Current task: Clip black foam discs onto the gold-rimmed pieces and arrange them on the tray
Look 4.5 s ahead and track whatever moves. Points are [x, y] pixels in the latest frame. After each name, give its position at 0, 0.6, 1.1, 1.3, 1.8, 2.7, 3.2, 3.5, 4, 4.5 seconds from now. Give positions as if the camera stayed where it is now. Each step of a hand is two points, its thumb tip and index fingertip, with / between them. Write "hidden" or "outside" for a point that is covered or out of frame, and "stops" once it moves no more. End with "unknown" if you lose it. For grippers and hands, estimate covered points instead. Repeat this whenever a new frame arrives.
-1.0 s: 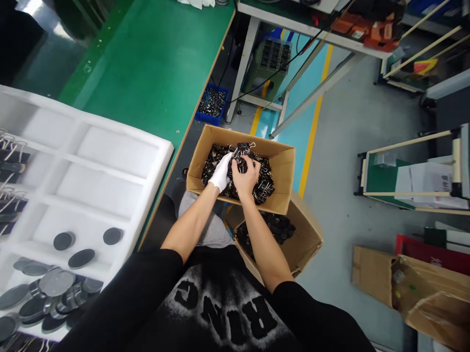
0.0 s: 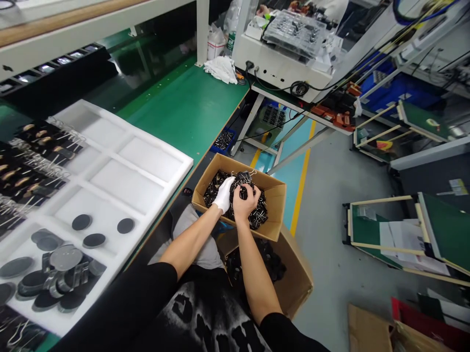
bunch of black binder clips: [243, 187] [219, 152] hidden hidden outside outside outside stops
left hand: [235, 176]/[235, 174] [204, 146]/[211, 139] unknown
right hand: [241, 187]/[241, 184] [212, 159]/[214, 154] outside unknown

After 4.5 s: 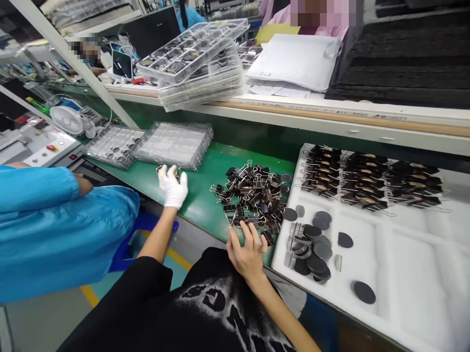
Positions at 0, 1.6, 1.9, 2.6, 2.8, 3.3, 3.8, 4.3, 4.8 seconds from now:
gold-rimmed round piece: hidden hidden hidden [289, 166] [298, 170] [302, 178] [314, 181] [311, 191] [315, 193]
black foam disc: hidden hidden hidden [317, 179] [313, 178] [325, 179] [314, 184] [314, 188] [318, 190]
left hand: [187, 175]/[178, 169] [217, 170]/[214, 162] [219, 156]/[222, 154] [297, 164]/[305, 150] [301, 164]/[315, 155] [301, 171]/[309, 162] [309, 176]/[320, 174] [282, 159]/[281, 163] [249, 158]/[234, 159]
right hand: [231, 237]/[230, 227] [286, 268]/[280, 263] [314, 226]/[315, 214] [329, 173]/[321, 181] [320, 173]/[311, 177] [332, 177]/[323, 179] [321, 181]/[320, 178] [318, 188]/[316, 185] [321, 190]/[317, 187]

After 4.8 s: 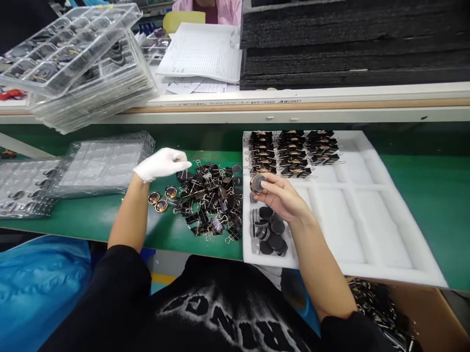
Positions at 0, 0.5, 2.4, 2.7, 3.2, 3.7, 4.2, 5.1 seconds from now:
gold-rimmed round piece: [258, 185] [252, 188] [293, 172] [286, 172] [256, 195] [263, 195] [273, 190] [268, 198]
black foam disc: [258, 183] [254, 188] [293, 168] [284, 171] [256, 195] [263, 196] [274, 189] [271, 198]
black binder clip: [184, 171] [250, 177] [285, 177] [284, 181] [266, 196] [272, 197] [284, 189] [282, 210]
black binder clip: hidden hidden hidden [209, 173] [237, 172] [249, 184] [257, 188] [258, 189]
left hand: [193, 166]/[179, 170] [248, 176]/[232, 178] [210, 154]/[195, 166] [206, 176]/[203, 174] [235, 160]/[226, 168] [244, 190]/[222, 188] [249, 189]/[226, 193] [251, 173]/[237, 198]
right hand: [259, 183]/[257, 179] [253, 191]/[252, 183] [298, 164]/[292, 169] [291, 163]/[284, 171] [245, 199]/[244, 195] [248, 201]/[249, 198] [264, 194]/[261, 189] [302, 186]/[264, 174]

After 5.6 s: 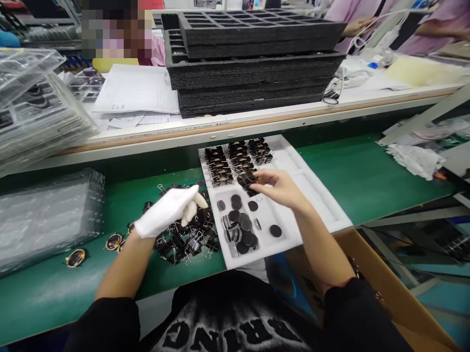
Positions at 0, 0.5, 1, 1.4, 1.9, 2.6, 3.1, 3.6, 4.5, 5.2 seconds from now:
gold-rimmed round piece: [248, 180] [272, 161] [269, 166] stops
gold-rimmed round piece: [114, 242] [114, 242] [114, 242] [114, 242] [114, 242] [126, 242] [120, 215] [203, 191] [219, 197] [220, 207]
black foam disc: [248, 178] [272, 159] [268, 164] stops
black foam disc: [275, 231] [275, 231] [275, 231] [275, 231] [275, 231] [279, 218] [257, 204] [207, 192] [221, 197] [221, 207]
black binder clip: [253, 187] [277, 162] stops
black binder clip: [242, 178] [265, 164] [262, 168] stops
left hand: [200, 186]/[207, 209] [200, 196]/[201, 214] [170, 193]/[176, 207] [97, 230]/[100, 220] [120, 247]/[121, 232] [125, 238]/[123, 234] [109, 215]/[105, 214] [203, 187]/[205, 184] [168, 189]/[159, 193] [214, 199]/[193, 211]
right hand: [249, 184]/[248, 178] [273, 164]/[267, 161] [283, 165]/[278, 160] [278, 225]/[269, 218] [282, 231]/[280, 236] [284, 222]/[280, 217] [260, 207]/[262, 201] [222, 205]/[205, 200] [221, 195]/[223, 196] [221, 209]/[219, 205]

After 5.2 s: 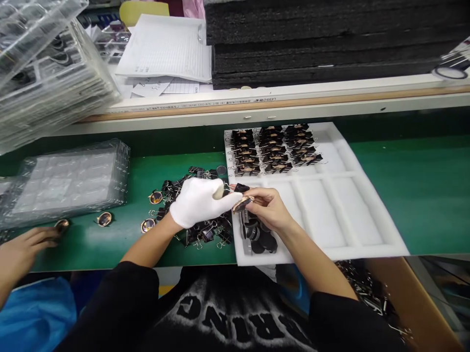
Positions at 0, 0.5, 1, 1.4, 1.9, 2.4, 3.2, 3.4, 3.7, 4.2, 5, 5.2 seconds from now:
gold-rimmed round piece: [243, 204] [257, 186] [254, 184] [256, 184] [264, 186] [256, 187] [250, 197] [260, 191] [261, 201] [260, 204] [266, 212] [304, 186]
black foam disc: [243, 203] [256, 186] [254, 184] [256, 184] [265, 186] [256, 188] [250, 198] [260, 192] [261, 201] [260, 206] [266, 214] [304, 185]
black binder clip: [240, 190] [237, 187] [242, 185] [244, 185] [263, 193] [252, 199] [258, 203] [259, 201] [274, 201] [274, 205] [278, 214] [318, 187]
black binder clip: hidden hidden hidden hidden hidden [187, 158] [236, 193] [236, 187] [245, 203] [246, 207] [255, 211] [290, 187]
left hand: [236, 192]/[210, 202] [229, 189]/[207, 197] [233, 187]/[213, 199] [228, 182]/[215, 198] [193, 170]/[194, 170] [185, 157]/[187, 157] [236, 199]/[211, 203] [230, 192]/[210, 197] [235, 203]/[217, 209] [241, 211]/[228, 210] [248, 208]/[243, 208] [240, 205]/[242, 202]
right hand: [243, 206]/[240, 199] [258, 187]/[255, 186] [255, 182]/[253, 183] [258, 181]/[256, 181] [266, 174]/[262, 180] [255, 186]/[252, 188] [239, 200]/[239, 196] [252, 188]/[251, 192] [255, 211]/[255, 209] [255, 212]/[251, 210] [261, 220]/[258, 208] [299, 191]/[297, 184]

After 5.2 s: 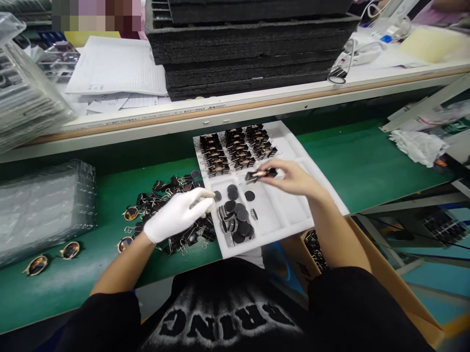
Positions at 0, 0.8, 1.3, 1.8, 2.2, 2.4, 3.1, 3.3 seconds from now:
gold-rimmed round piece: [260, 174] [269, 160] [266, 162] stops
gold-rimmed round piece: [126, 244] [126, 244] [126, 244] [118, 243] [185, 200] [196, 192] [200, 186] [202, 188]
black foam disc: [260, 173] [269, 158] [265, 160] stops
black foam disc: [250, 196] [250, 196] [250, 196] [250, 198] [223, 185] [210, 188] [218, 179] [214, 191]
black binder clip: [270, 173] [276, 157] stops
black binder clip: [250, 177] [262, 163] stops
left hand: [212, 200]/[215, 199] [165, 211]/[173, 212] [103, 239]/[97, 229] [131, 242]/[125, 238] [194, 208]/[188, 184] [207, 194]/[202, 169] [211, 191]/[207, 167] [212, 193]/[210, 170]
right hand: [260, 179]/[258, 175] [275, 162]/[276, 153] [259, 208]/[250, 196] [251, 202]/[245, 195] [225, 179]/[222, 188] [210, 180]/[215, 191] [215, 179]/[215, 175] [213, 190]/[213, 176]

